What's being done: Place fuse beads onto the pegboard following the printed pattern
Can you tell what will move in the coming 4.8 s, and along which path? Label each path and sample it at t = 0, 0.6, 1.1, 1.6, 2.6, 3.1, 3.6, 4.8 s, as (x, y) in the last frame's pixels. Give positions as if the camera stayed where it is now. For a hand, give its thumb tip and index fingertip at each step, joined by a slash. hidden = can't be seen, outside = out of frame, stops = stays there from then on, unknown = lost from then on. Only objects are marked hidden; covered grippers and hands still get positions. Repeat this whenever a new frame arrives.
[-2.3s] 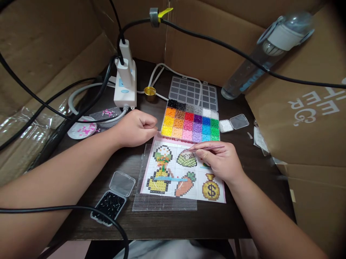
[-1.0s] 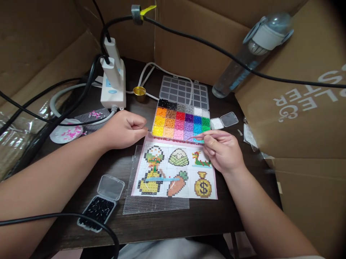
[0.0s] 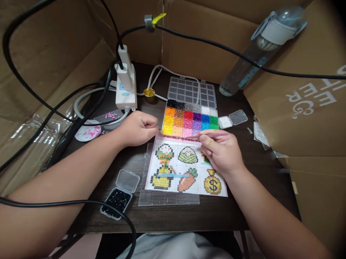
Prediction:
pink tweezers: (204, 135) (187, 148) (186, 149) (188, 149) (232, 122) (235, 122) (277, 103) (262, 122)
right hand: (199, 136)/(198, 135) (177, 150)/(173, 149) (176, 152)/(173, 152) (177, 152)/(174, 151) (231, 117)/(230, 122) (228, 120)/(233, 121) (259, 99)/(268, 94) (243, 114)/(247, 115)

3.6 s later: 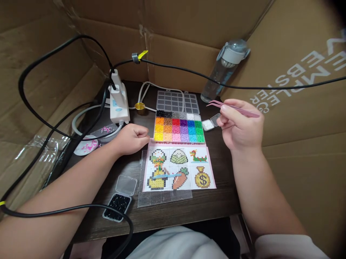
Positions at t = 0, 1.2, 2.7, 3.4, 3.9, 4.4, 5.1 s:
pink tweezers: (234, 109) (229, 123) (230, 126) (228, 125) (225, 126) (220, 126) (222, 125)
right hand: (222, 107)/(227, 103) (216, 119)/(219, 119) (219, 120)/(218, 123) (217, 121)/(217, 123) (215, 121)/(215, 123) (209, 122)/(210, 123) (212, 121)/(212, 121)

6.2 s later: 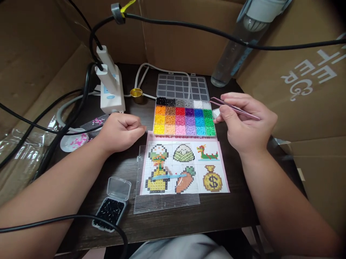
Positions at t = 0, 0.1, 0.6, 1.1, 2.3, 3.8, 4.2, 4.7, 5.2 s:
pink tweezers: (235, 109) (236, 109) (247, 108) (258, 98) (250, 102) (241, 104) (239, 105) (231, 108) (234, 109)
right hand: (221, 107)/(223, 104) (221, 108)/(223, 106) (238, 103)/(234, 99) (235, 100)/(275, 73) (237, 104)/(242, 95) (226, 109)/(262, 83) (223, 110)/(241, 89) (216, 112)/(217, 108) (220, 110)/(221, 102)

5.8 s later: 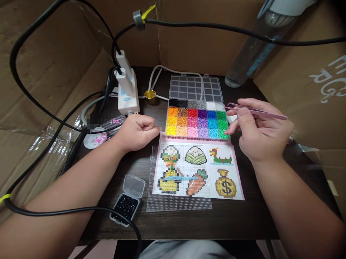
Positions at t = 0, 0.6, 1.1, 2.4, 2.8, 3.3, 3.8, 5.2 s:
pink tweezers: (255, 112) (256, 112) (256, 113) (258, 112) (258, 113) (255, 115) (264, 115) (203, 113)
right hand: (242, 110)/(240, 101) (242, 111)/(238, 102) (242, 112)/(239, 102) (247, 112)/(242, 102) (246, 110)/(242, 102) (241, 111)/(240, 105) (249, 107)/(248, 105) (197, 111)/(192, 107)

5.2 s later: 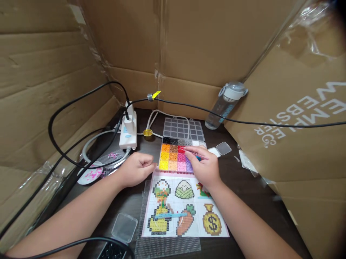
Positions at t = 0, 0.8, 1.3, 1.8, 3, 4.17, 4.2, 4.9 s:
pink tweezers: (192, 153) (180, 150) (181, 151) (180, 151) (183, 187) (181, 150) stops
right hand: (188, 151)/(184, 149) (172, 150)/(169, 149) (174, 150)/(171, 149) (174, 149)/(172, 148) (174, 190)/(168, 189) (174, 149)/(171, 148) stops

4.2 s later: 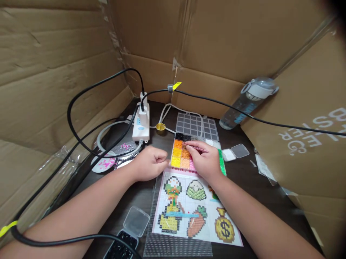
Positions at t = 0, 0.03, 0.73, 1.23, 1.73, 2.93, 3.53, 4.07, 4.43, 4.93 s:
pink tweezers: (196, 147) (195, 148) (196, 147) (200, 175) (195, 182) (262, 159) (245, 165) (241, 166) (245, 165) (242, 165)
right hand: (188, 146)/(185, 144) (188, 146)/(185, 145) (188, 146)/(184, 144) (190, 178)/(187, 176) (187, 187)/(183, 184) (248, 157)/(249, 151) (239, 163)/(238, 161) (237, 163)/(235, 162) (241, 159)/(239, 161) (237, 161)/(236, 163)

